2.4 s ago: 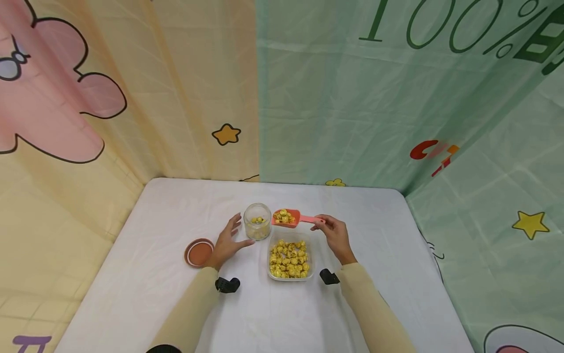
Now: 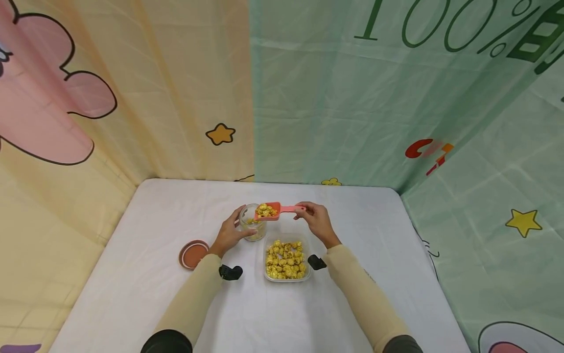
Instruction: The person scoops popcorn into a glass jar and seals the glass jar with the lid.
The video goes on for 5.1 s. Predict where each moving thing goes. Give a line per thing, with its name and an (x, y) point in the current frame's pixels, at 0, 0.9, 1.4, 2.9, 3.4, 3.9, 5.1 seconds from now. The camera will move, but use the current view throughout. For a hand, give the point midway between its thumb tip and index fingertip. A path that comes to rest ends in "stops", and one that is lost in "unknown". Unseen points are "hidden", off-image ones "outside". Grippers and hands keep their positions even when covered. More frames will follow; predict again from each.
pink plastic scoop: (275, 211) (273, 207) (273, 206) (275, 209) (280, 209) (290, 212) (302, 233)
right hand: (292, 209) (288, 202) (286, 201) (292, 209) (298, 209) (309, 213) (323, 233)

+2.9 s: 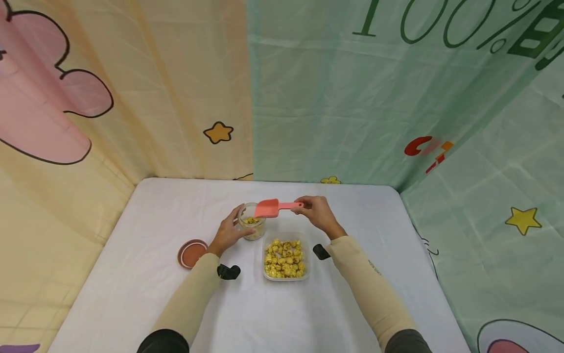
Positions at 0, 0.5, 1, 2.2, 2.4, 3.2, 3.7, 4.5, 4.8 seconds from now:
pink plastic scoop: (273, 208) (279, 208) (288, 211) (301, 232) (301, 234) (304, 244) (305, 249) (307, 252) (308, 254)
left hand: (247, 218) (245, 219) (241, 221) (236, 241) (239, 245) (248, 257) (261, 263) (266, 262) (267, 261)
right hand: (290, 208) (296, 208) (307, 212) (321, 232) (322, 234) (325, 243) (327, 248) stops

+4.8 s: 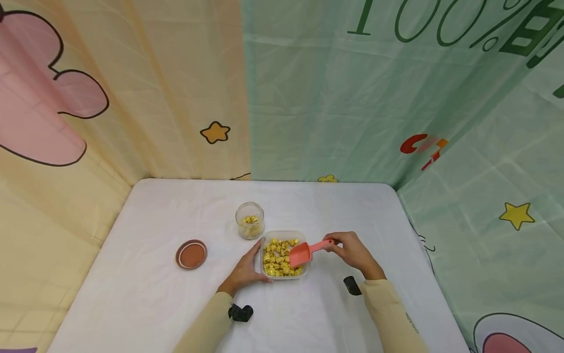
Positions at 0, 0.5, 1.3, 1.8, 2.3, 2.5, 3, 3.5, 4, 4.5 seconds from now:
pink plastic scoop: (306, 252) (307, 254) (301, 257) (298, 259) (296, 259) (295, 259) (291, 258) stops
right hand: (321, 248) (318, 250) (310, 255) (309, 259) (310, 259) (308, 259) (305, 259) stops

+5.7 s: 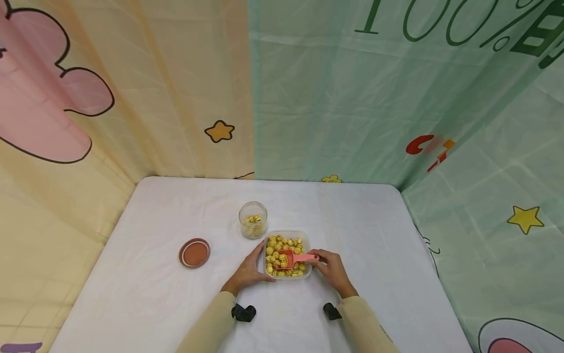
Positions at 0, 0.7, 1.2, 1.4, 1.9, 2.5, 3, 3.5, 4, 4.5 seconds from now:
pink plastic scoop: (291, 259) (293, 258) (295, 256) (296, 255) (299, 251) (296, 245) (295, 240) (293, 232) (293, 227) (291, 222)
right hand: (305, 259) (311, 260) (313, 259) (315, 257) (317, 254) (315, 249) (314, 245) (313, 237) (313, 231) (310, 224)

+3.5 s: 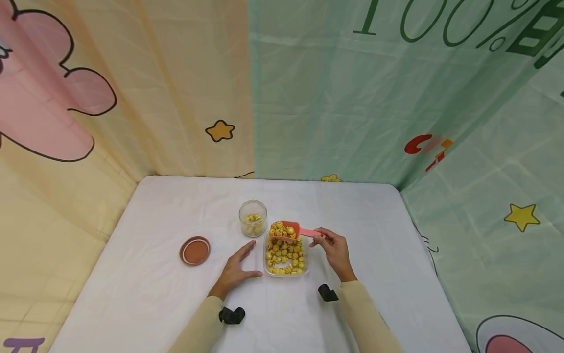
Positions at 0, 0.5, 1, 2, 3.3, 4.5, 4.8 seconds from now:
pink plastic scoop: (293, 230) (292, 225) (290, 220) (284, 211) (274, 207) stops
left hand: (257, 258) (244, 249) (237, 233) (245, 220) unknown
right hand: (312, 235) (312, 229) (309, 223) (302, 212) (291, 206) (287, 203) (287, 200)

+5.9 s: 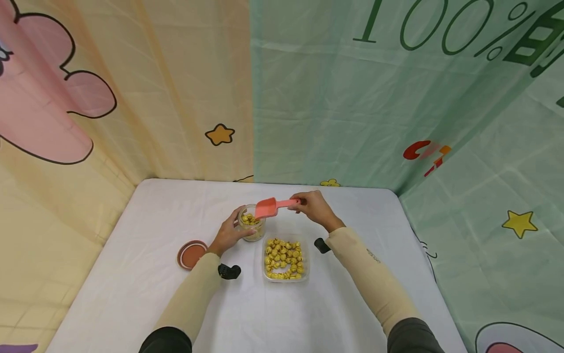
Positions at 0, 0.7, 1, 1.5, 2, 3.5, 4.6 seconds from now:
pink plastic scoop: (272, 207) (271, 211) (273, 211) (279, 212) (290, 219) (304, 237) (307, 242)
left hand: (247, 219) (247, 219) (246, 219) (242, 225) (239, 233) (253, 263) (266, 265)
right hand: (286, 206) (288, 213) (290, 213) (298, 215) (308, 221) (323, 239) (321, 244)

